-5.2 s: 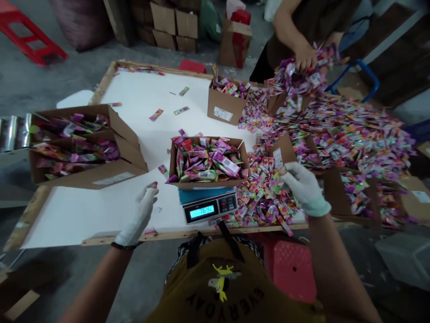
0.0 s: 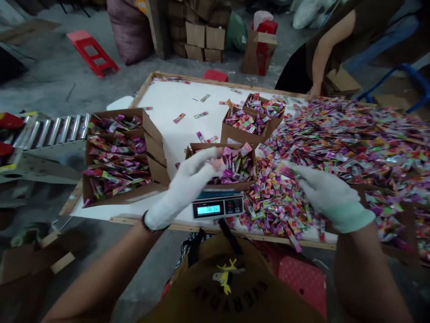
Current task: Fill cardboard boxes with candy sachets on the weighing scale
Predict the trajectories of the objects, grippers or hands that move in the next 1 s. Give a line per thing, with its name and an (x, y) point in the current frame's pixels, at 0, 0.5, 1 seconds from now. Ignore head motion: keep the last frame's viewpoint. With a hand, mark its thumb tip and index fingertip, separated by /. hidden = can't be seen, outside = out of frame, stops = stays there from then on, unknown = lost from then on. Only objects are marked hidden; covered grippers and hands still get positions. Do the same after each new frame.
left hand: (222, 163)/(224, 155) (129, 190)/(136, 191) unknown
right hand: (296, 178)/(287, 167) (226, 169)/(223, 157) (266, 206)/(263, 198)

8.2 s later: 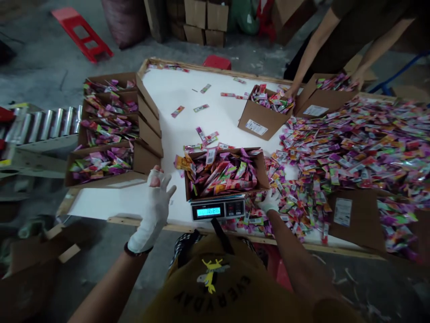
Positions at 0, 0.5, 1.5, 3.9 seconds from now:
right hand: (259, 200)/(270, 190) (295, 188)/(295, 188) (293, 197)/(299, 172) (280, 171)/(273, 159)

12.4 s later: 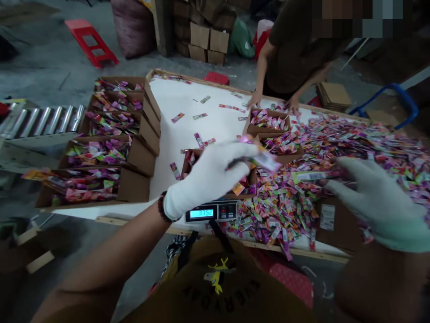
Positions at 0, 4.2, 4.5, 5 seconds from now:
cardboard box of candy sachets: (269, 124) hidden (209, 167) (209, 167)
right hand: (324, 177)/(322, 165) (261, 178)/(261, 166) (253, 220)/(255, 205) (293, 178)/(292, 177)

